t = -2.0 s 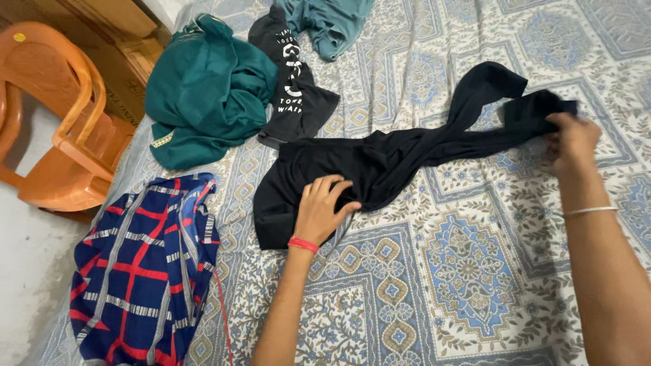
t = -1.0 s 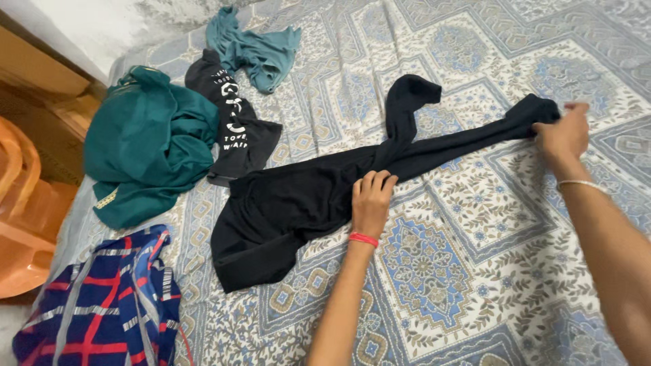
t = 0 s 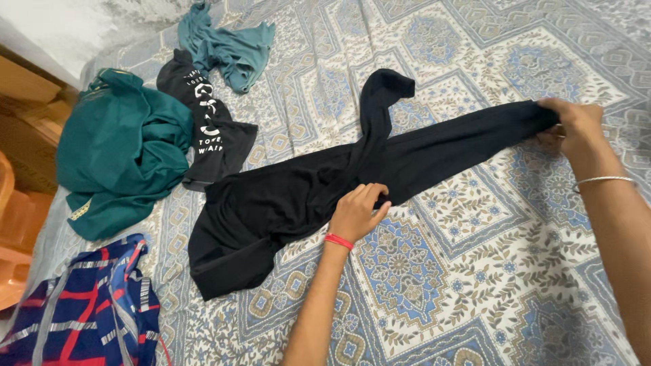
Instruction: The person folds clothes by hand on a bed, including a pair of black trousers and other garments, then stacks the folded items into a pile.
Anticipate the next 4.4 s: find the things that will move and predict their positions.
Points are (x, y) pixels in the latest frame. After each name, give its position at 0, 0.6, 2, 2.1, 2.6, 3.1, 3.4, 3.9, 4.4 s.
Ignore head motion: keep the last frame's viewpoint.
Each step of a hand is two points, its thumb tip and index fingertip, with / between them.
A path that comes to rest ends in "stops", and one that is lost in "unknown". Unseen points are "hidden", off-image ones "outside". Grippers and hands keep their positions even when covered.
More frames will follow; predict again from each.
black trousers: (351, 178) (355, 175) (349, 172) (354, 175) (366, 177) (364, 181) (365, 178) (362, 182) (314, 199)
left hand: (387, 200)/(382, 194) (393, 206)/(396, 191) (367, 187)/(358, 170) (368, 194)/(358, 170) (372, 213)/(379, 193) (370, 223)/(376, 209) (371, 223)/(376, 209) (348, 230)/(352, 206) (274, 271)/(244, 246)
right hand: (548, 107)/(558, 112) (533, 106)/(551, 106) (513, 50)/(511, 56) (543, 68)/(543, 71) (569, 106)/(563, 95) (556, 97)/(559, 89) (551, 106)/(559, 95) (448, 163)/(452, 143) (271, 237)/(264, 228)

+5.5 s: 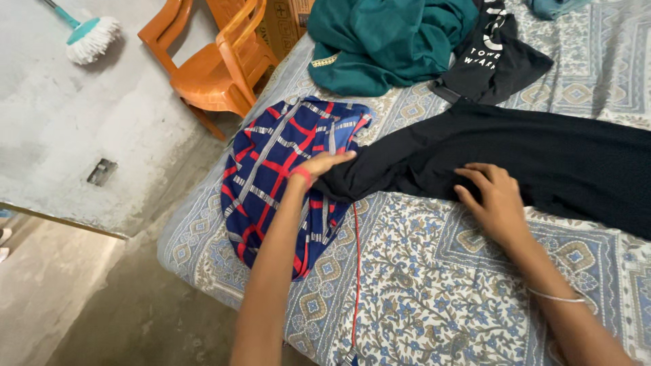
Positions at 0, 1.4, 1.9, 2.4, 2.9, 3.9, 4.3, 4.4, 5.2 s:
black trousers: (544, 158) (583, 169) (603, 178) (582, 188) (566, 180) (599, 175) (597, 178) (600, 180) (601, 173)
left hand: (351, 154)/(347, 168) (411, 129)/(414, 119) (536, 118)/(540, 119) (502, 120)/(499, 112) (480, 119)/(485, 109) (545, 210)/(542, 196) (524, 209)/(528, 198) (523, 207)/(528, 197) (637, 222)/(650, 199)
right hand: (456, 191)/(457, 172) (512, 174)/(507, 167) outside (650, 159)/(646, 160) (643, 150)/(645, 146) (587, 208)/(589, 197) (589, 224)/(590, 219) (591, 226)/(591, 222) outside

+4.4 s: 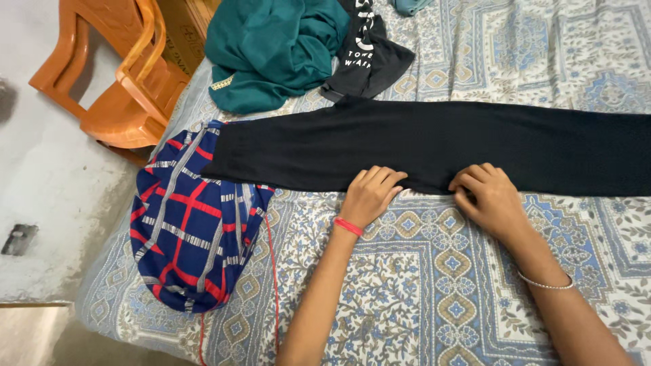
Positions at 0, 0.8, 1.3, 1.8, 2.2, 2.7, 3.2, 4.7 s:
black trousers: (453, 147) (464, 137) (461, 141) (452, 144) (424, 140) (397, 143) (348, 137) (335, 147)
left hand: (400, 188)/(401, 177) (483, 180)/(487, 156) (620, 188)/(621, 150) (574, 134)/(590, 124) (433, 115)/(474, 106) (334, 105)/(361, 94) (221, 107)/(239, 95) (432, 175)/(425, 131)
right hand: (458, 190)/(458, 187) outside outside outside (478, 164)/(493, 120) (404, 151)/(412, 119) (285, 157)/(289, 132) (459, 112)/(447, 115)

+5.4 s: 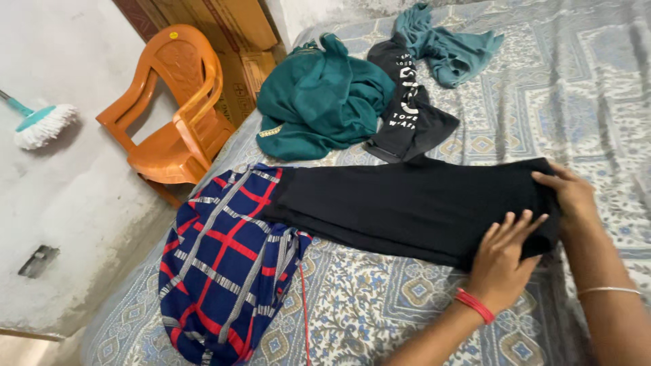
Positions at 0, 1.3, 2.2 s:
black trousers: (422, 208) (472, 245) (468, 245)
left hand: (544, 257)/(543, 218) (474, 196)/(505, 191) (498, 223)/(484, 187)
right hand: (537, 179)/(542, 166) (575, 210)/(580, 190) (497, 235)/(510, 208)

